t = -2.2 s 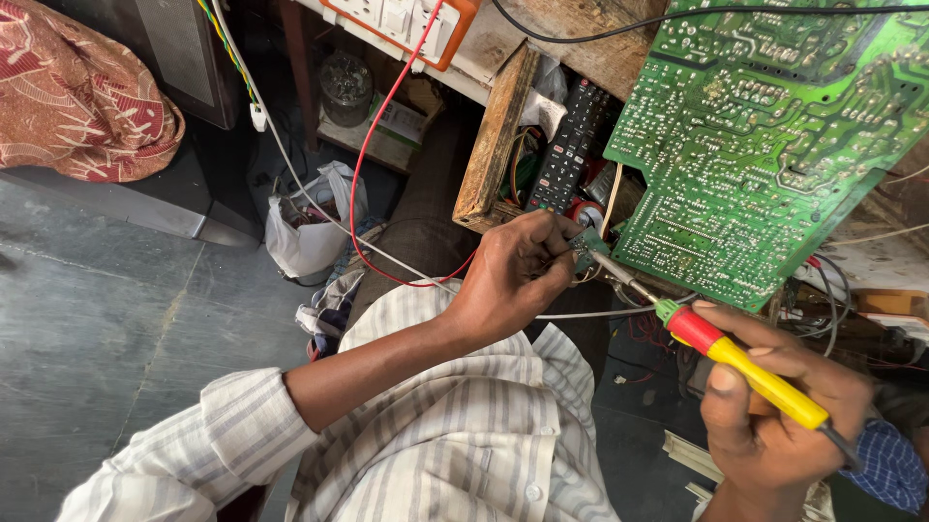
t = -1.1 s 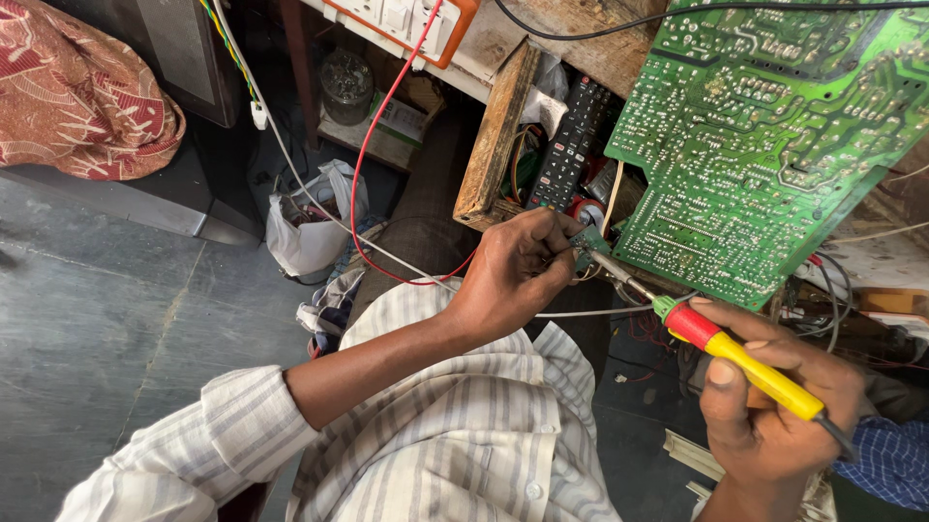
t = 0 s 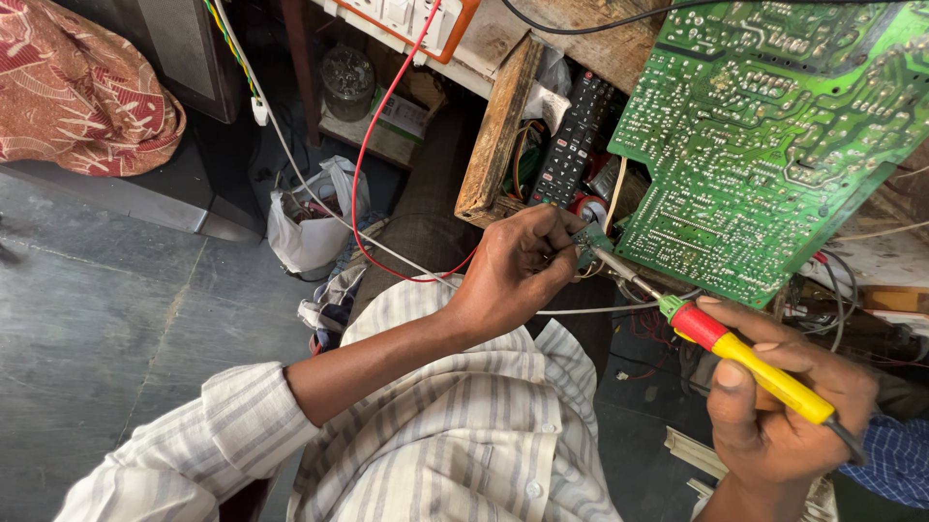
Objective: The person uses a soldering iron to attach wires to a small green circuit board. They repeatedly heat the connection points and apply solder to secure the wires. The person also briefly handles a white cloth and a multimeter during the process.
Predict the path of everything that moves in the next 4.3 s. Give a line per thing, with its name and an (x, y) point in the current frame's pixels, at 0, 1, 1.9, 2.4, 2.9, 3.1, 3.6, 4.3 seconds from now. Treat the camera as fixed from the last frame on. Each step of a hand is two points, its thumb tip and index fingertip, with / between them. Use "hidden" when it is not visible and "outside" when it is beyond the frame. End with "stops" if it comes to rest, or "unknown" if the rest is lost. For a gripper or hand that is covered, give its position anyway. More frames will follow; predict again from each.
yellow and red soldering iron: (703, 328) (678, 331) (618, 297) (592, 272) (583, 271) (584, 272) (612, 275) (606, 272)
small green circuit board: (591, 242) (580, 271) (567, 298) (557, 294) (546, 294) (544, 295) (563, 293) (560, 289)
thin cream wire: (614, 199) (595, 244) (563, 274) (552, 265) (540, 263) (537, 263) (545, 279) (543, 275)
left hand: (565, 255)/(555, 260) (566, 276)/(559, 280) (539, 304)/(537, 302) (537, 307)/(539, 301) (526, 308)/(518, 303) (523, 304)/(518, 305) (524, 308)/(533, 294) (529, 319)/(542, 309)
right hand: (725, 363)/(780, 347) (692, 356)/(724, 353) (590, 326)/(615, 320) (551, 304)/(587, 289) (549, 309)/(586, 287) (559, 309)/(590, 289) (580, 303)/(612, 289) (574, 296)/(604, 284)

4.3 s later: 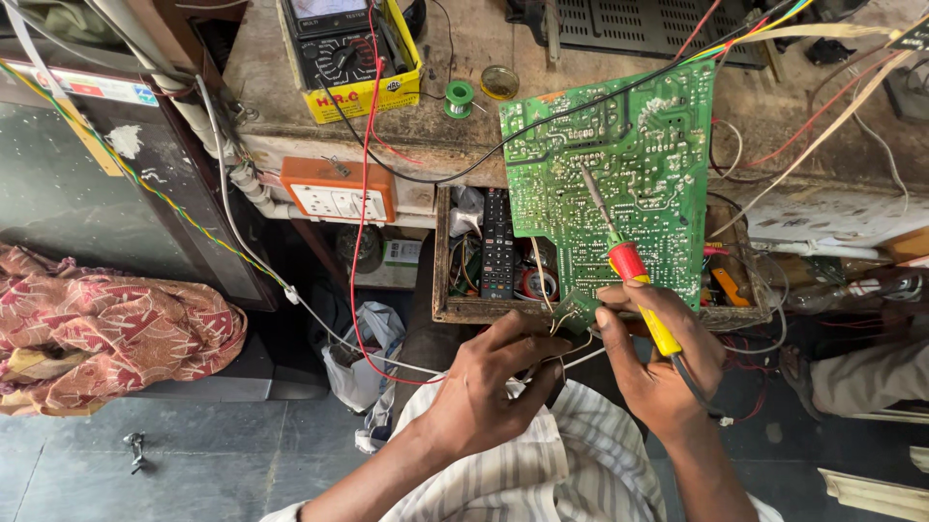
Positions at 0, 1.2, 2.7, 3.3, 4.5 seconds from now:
yellow and red soldering iron: (629, 264) (615, 267) (636, 304) (635, 309) (581, 378)
small green circuit board: (578, 310) (559, 329) (568, 365) (569, 365) (521, 363)
thin cream wire: (547, 300) (533, 313) (526, 326) (530, 327) (519, 319)
left hand: (554, 369)/(564, 346) (517, 374)/(526, 360) (542, 435)/(547, 420) (539, 403)/(530, 396) (503, 400)/(500, 395)
right hand: (604, 315)/(632, 279) (589, 333)/(628, 287) (605, 368)/(642, 326) (607, 367)/(646, 328) (541, 406)/(564, 409)

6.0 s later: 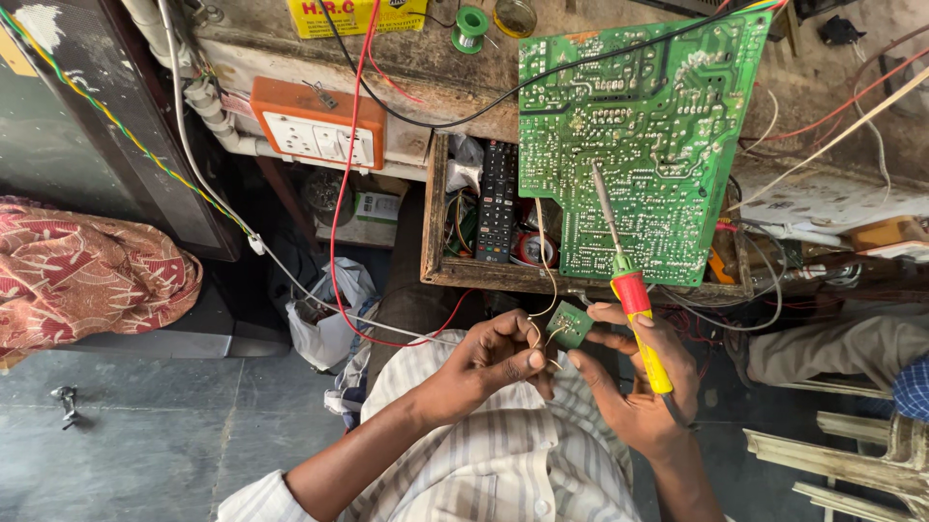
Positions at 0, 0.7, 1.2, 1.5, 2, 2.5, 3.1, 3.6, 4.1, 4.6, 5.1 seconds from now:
yellow and red soldering iron: (631, 293) (638, 291) (640, 291) (642, 289) (637, 287) (646, 285) (646, 286) (649, 288) (649, 288) (656, 288) (668, 282)
small green circuit board: (569, 325) (573, 320) (574, 318) (576, 317) (573, 316) (579, 315) (579, 315) (582, 314) (581, 314) (581, 319) (588, 321)
left hand: (540, 358)/(538, 359) (534, 351)/(547, 354) (543, 365)/(543, 354) (531, 339)/(534, 334) (526, 319)/(540, 311) (535, 328)/(543, 334) (550, 352)/(554, 352) (538, 334)/(551, 333) stops
right hand: (576, 357)/(641, 316) (582, 355)/(645, 311) (583, 353)/(640, 308) (585, 350)/(642, 305) (583, 349)/(639, 306) (588, 348)/(643, 305) (588, 346)/(641, 302) (590, 346)/(647, 305) (591, 345)/(647, 306) (609, 333)/(660, 306) (615, 332)/(677, 301)

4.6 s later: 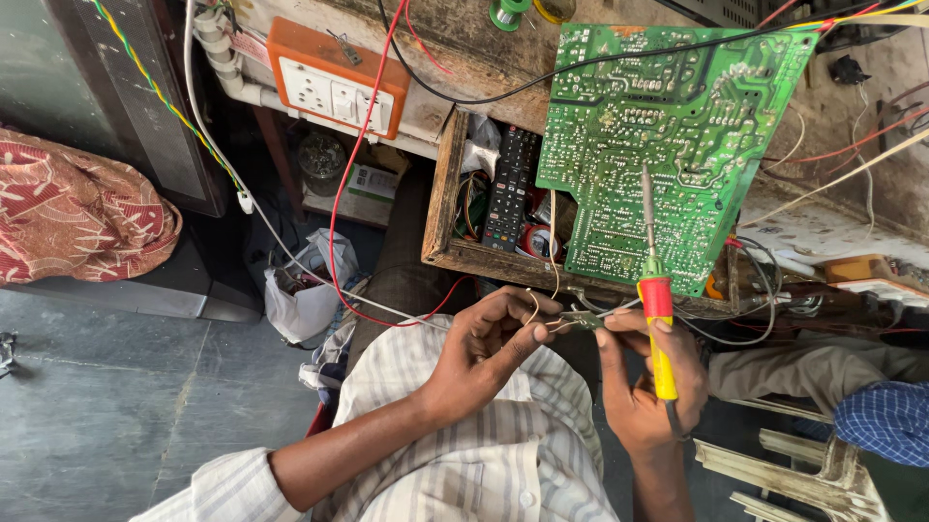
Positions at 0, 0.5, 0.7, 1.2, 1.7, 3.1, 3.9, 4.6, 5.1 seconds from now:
yellow and red soldering iron: (656, 297) (669, 293) (672, 292) (674, 290) (675, 291) (677, 297) (683, 316) (666, 336) (640, 343)
small green circuit board: (581, 319) (588, 322) (589, 322) (591, 320) (592, 319) (596, 321) (600, 329) (593, 335) (584, 334)
left hand: (540, 330)/(548, 325) (541, 326)/(553, 325) (541, 329)/(552, 327) (541, 320)/(551, 323) (541, 318)/(552, 320) (549, 327)/(556, 334) (556, 344)/(554, 345) (549, 343)/(546, 343) (536, 332)/(531, 339)
right hand: (604, 336)/(660, 315) (611, 335)/(677, 312) (613, 336)/(679, 313) (614, 335)/(683, 314) (614, 337)/(683, 316) (617, 343)/(688, 323) (621, 344)/(684, 343) (608, 359)/(675, 371) (594, 362)/(646, 372)

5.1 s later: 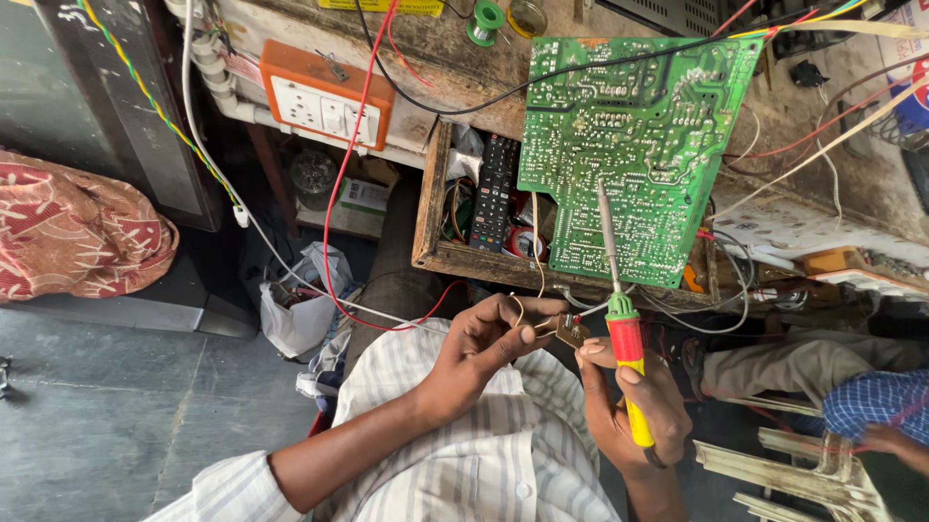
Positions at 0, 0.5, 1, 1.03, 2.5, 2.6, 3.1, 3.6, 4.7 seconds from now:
yellow and red soldering iron: (626, 336) (652, 307) (671, 292) (671, 292) (690, 318) (688, 322) (664, 359) (646, 372) (648, 363)
small green circuit board: (572, 331) (580, 325) (586, 323) (586, 323) (604, 341) (608, 344) (608, 355) (603, 359) (606, 349)
left hand: (526, 331)/(522, 338) (530, 329)/(532, 334) (541, 330)/(543, 338) (540, 331)/(543, 338) (561, 387)/(563, 375) (562, 390)/(566, 375) (554, 396)/(557, 379) (552, 397)/(555, 386) (567, 388)/(569, 381)
right hand: (584, 359)/(631, 363) (596, 343)/(660, 332) (611, 333)/(683, 318) (611, 334)/(683, 317) (622, 347)/(685, 338) (625, 351)/(688, 343) (628, 356)/(658, 382) (614, 372)/(643, 401) (616, 361)/(659, 392)

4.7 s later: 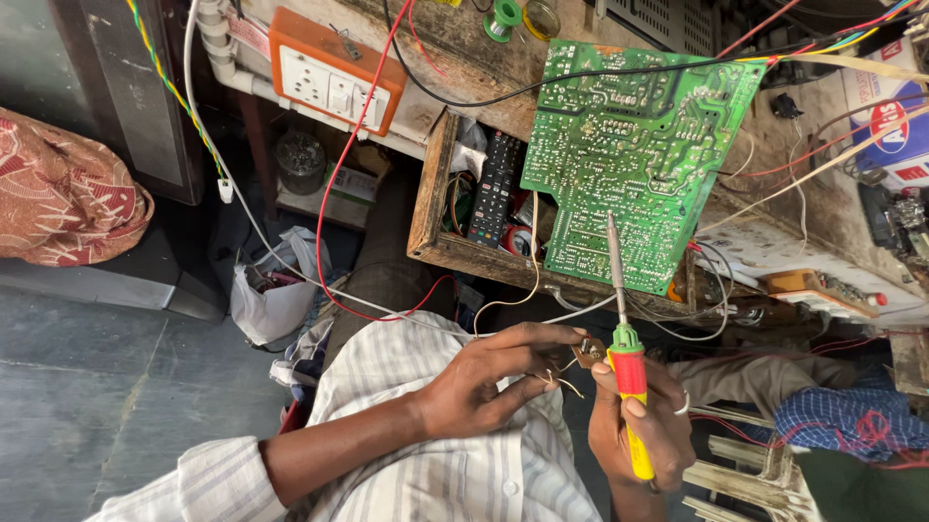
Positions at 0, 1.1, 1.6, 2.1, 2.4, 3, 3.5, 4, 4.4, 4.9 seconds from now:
yellow and red soldering iron: (629, 368) (634, 346) (635, 341) (632, 342) (642, 331) (639, 325) (608, 354) (583, 380) (566, 391) (671, 398)
small green circuit board: (589, 352) (581, 340) (578, 338) (576, 338) (582, 336) (584, 338) (562, 359) (537, 386) (512, 396) (467, 397)
thin cream wire: (527, 299) (529, 296) (529, 296) (529, 297) (528, 297) (528, 297) (517, 303) (492, 302) (468, 300) (434, 295)
left hand: (549, 389)/(552, 382) (555, 382)/(547, 377) (554, 379)/(545, 374) (554, 380)/(546, 374) (551, 376)/(548, 371) (548, 379)/(544, 374) (534, 387)/(530, 382) (504, 386)/(507, 386) (476, 383)/(486, 379) (446, 376)/(445, 375)
right hand: (597, 365)/(640, 396) (589, 358)/(644, 369) (585, 359)/(643, 360) (582, 360)/(645, 362) (598, 356)/(654, 358) (597, 349)/(652, 353) (568, 378)/(611, 376) (533, 403)/(589, 390) (512, 413)/(575, 414) (613, 403)/(670, 420)

